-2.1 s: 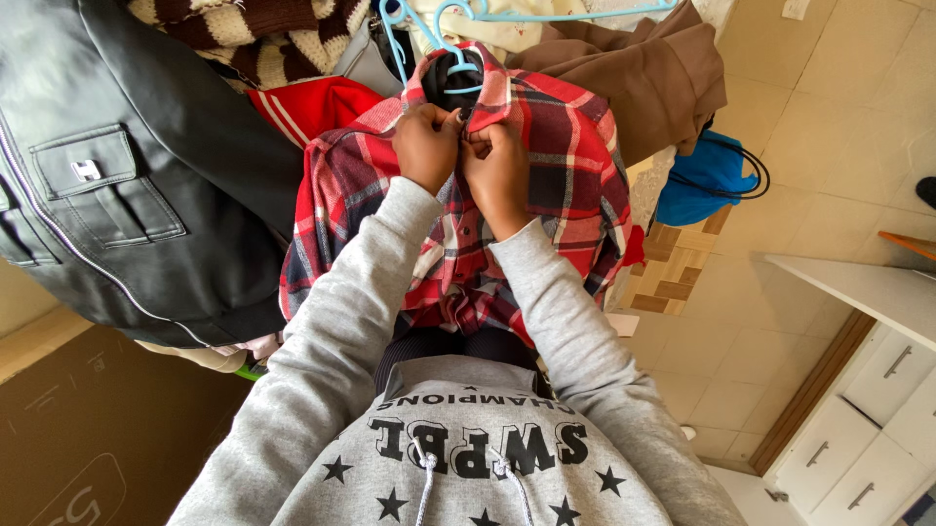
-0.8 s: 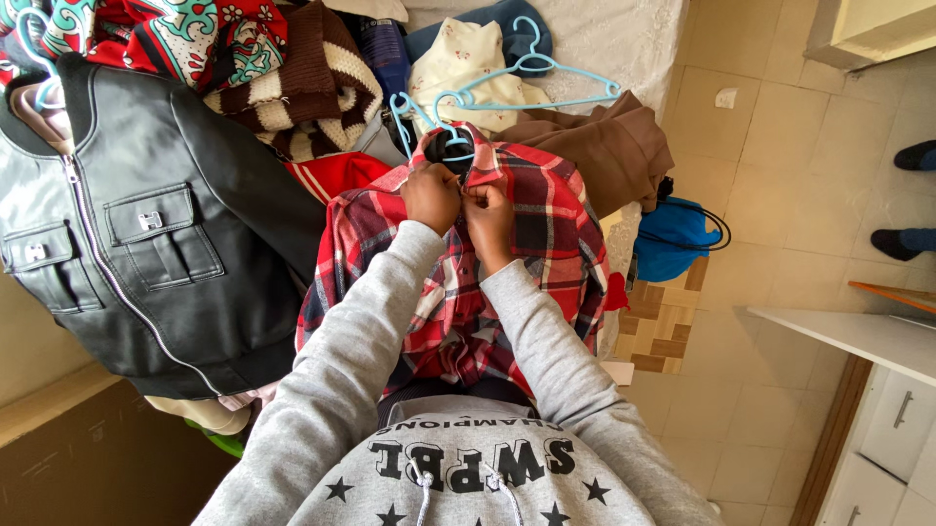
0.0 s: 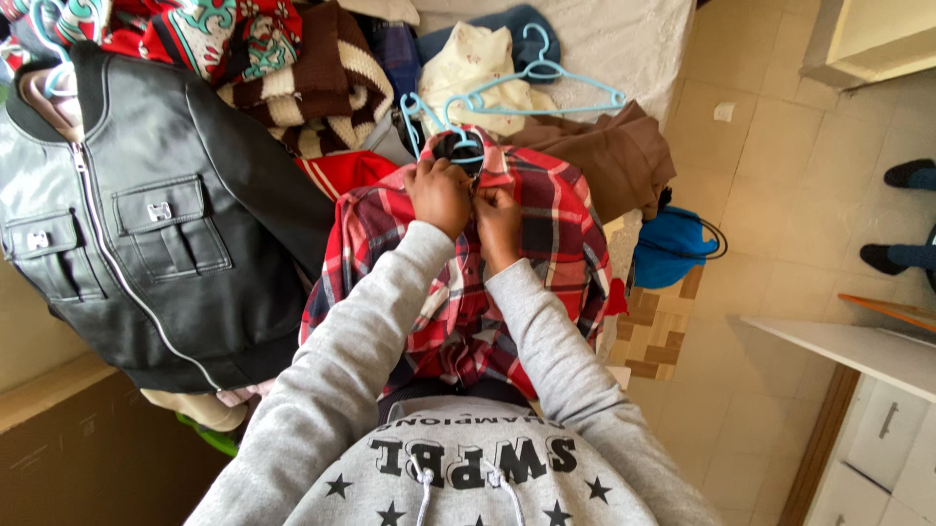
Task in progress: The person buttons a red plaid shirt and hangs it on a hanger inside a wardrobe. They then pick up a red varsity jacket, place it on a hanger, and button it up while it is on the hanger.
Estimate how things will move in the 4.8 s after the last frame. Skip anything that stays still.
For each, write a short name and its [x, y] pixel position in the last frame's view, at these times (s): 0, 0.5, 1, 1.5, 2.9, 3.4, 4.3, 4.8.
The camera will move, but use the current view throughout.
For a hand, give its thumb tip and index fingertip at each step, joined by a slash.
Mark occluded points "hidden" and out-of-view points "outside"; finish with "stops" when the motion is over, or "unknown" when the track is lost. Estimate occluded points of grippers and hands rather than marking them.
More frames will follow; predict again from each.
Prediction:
left hand: [465, 179]/[462, 182] [460, 179]/[452, 184] [459, 174]/[452, 182] [456, 173]/[451, 176] [456, 167]/[447, 175] [451, 171]/[450, 172] [469, 197]/[460, 185] [461, 210]/[460, 198]
right hand: [474, 194]/[472, 195] [471, 197]/[470, 193] [466, 191]/[468, 190] [470, 195]/[468, 191] [459, 198]/[463, 183] [462, 217]/[454, 197] [470, 188]/[476, 179] [470, 205]/[480, 196]

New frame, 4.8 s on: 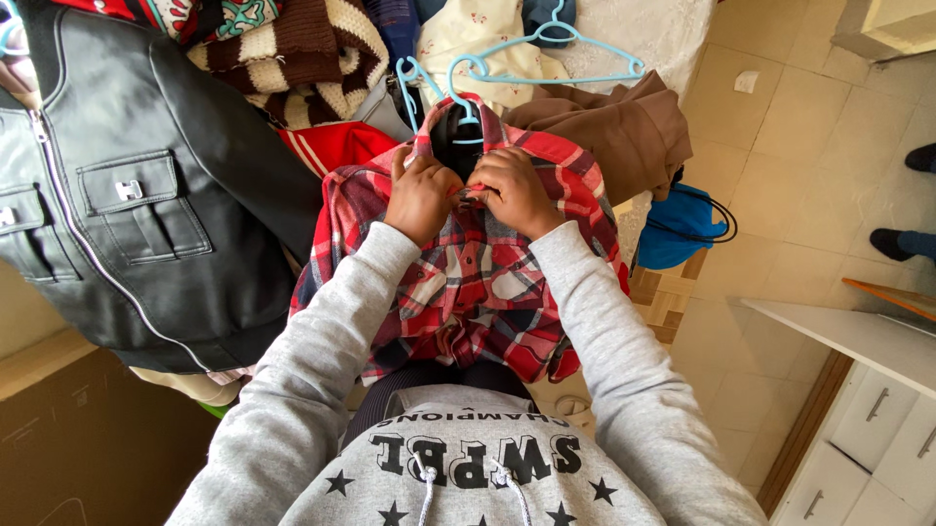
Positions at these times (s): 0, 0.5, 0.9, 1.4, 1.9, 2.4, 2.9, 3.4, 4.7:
red plaid shirt: [468, 251] [468, 270] [465, 295] [467, 318] [465, 333] [466, 339] [465, 335] [462, 331] [471, 328]
light blue plastic hanger: [468, 121] [468, 121] [468, 121] [468, 121] [468, 121] [468, 121] [468, 121] [468, 121] [487, 177]
left hand: [456, 199]/[455, 187] [474, 218]/[466, 207] [470, 249]/[455, 240] [469, 271]/[465, 265] [479, 280]/[469, 276] [470, 282]/[466, 280] [466, 275]/[464, 274] [459, 271]/[461, 269] [486, 307]/[485, 298]
right hand: [465, 195]/[475, 185] [476, 204]/[483, 204] [476, 239]/[480, 238] [477, 254]/[485, 253] [481, 299]/[488, 285] [477, 296]/[489, 295] [478, 283]/[486, 281] [478, 289]/[479, 278] [468, 190]/[488, 167]

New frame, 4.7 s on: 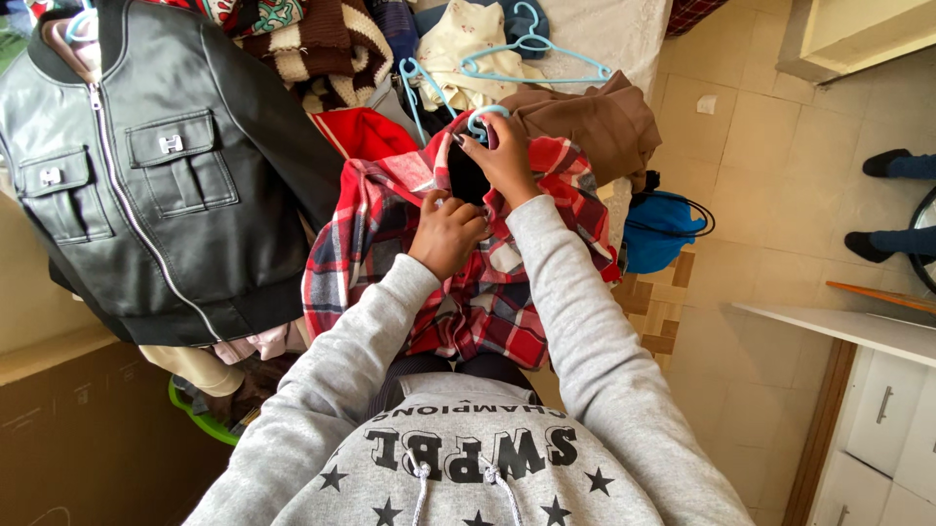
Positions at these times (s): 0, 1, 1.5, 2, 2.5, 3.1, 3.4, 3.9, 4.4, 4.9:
red plaid shirt: [471, 263] [564, 345] [878, 490] outside outside outside outside outside outside outside
light blue plastic hanger: [480, 126] outside outside outside outside outside outside outside outside outside
left hand: [484, 235]/[483, 226] [514, 279]/[524, 232] [785, 296]/[779, 305] outside outside outside outside outside outside outside
right hand: [464, 140]/[480, 118] [915, 258]/[874, 249] outside outside outside outside outside outside outside outside

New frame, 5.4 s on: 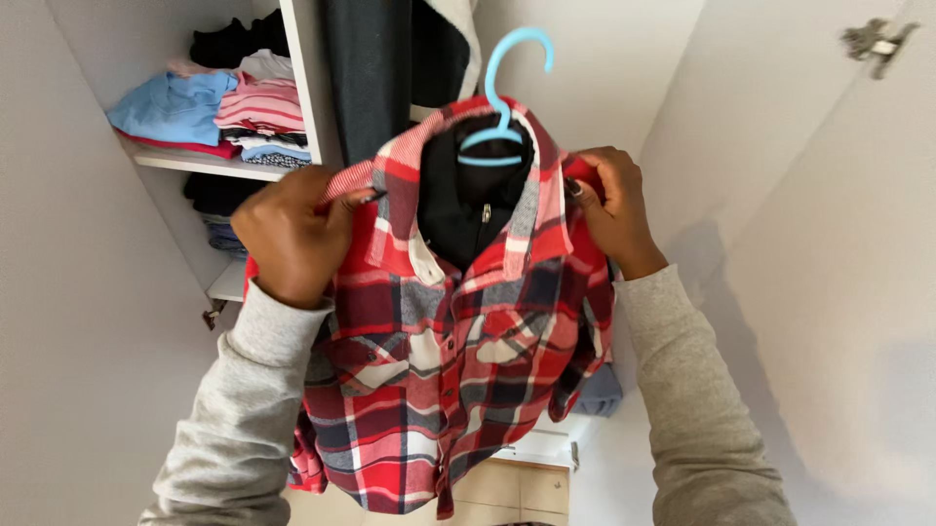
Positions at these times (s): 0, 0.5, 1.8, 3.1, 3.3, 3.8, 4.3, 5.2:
red plaid shirt: [446, 336] [424, 196] outside outside outside outside [398, 33] [406, 55]
light blue plastic hanger: [499, 129] outside outside outside outside hidden hidden hidden
left hand: [361, 183]/[331, 192] [292, 60]/[271, 65] outside outside outside [148, 9]/outside [379, 271]/[387, 245] [292, 457]/[292, 413]
right hand: [566, 183]/[575, 154] [539, 32]/[543, 18] outside outside outside outside [459, 199]/[466, 182] [305, 401]/[307, 368]

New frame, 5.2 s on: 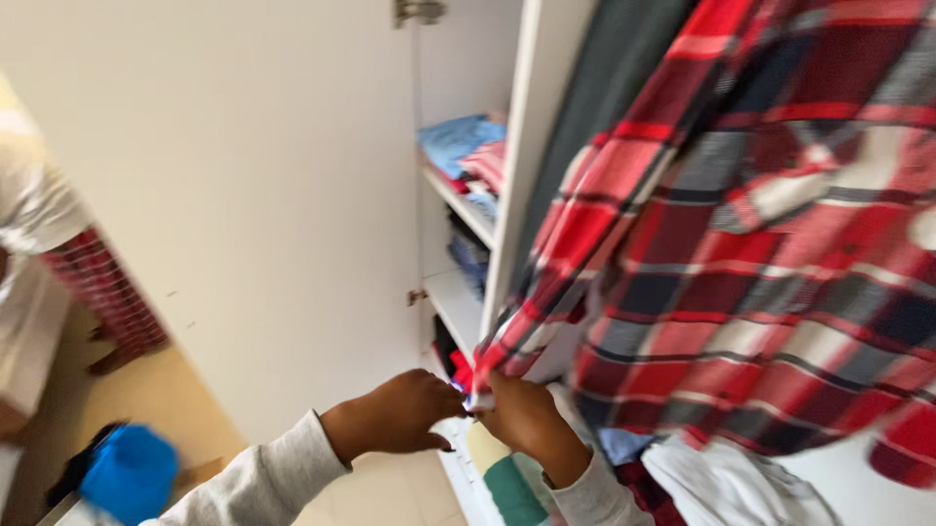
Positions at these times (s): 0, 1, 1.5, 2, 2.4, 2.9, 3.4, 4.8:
red plaid shirt: [760, 234] [427, 492] [559, 335] [701, 319] [709, 313] [631, 286] [605, 289] [549, 291]
left hand: [445, 452]/[465, 421] [121, 523]/[105, 499] [361, 470]/[375, 437] [504, 444]/[512, 429] [505, 396]/[511, 400] [465, 398]/[435, 358] [424, 381]/[434, 365] [423, 409]/[423, 399]
right hand: [476, 415]/[493, 392] [163, 460]/[132, 439] [441, 427]/[474, 448] [551, 441]/[554, 432] [505, 455]/[530, 422] [495, 407]/[504, 399] [471, 399]/[473, 402] [447, 448]/[448, 444]

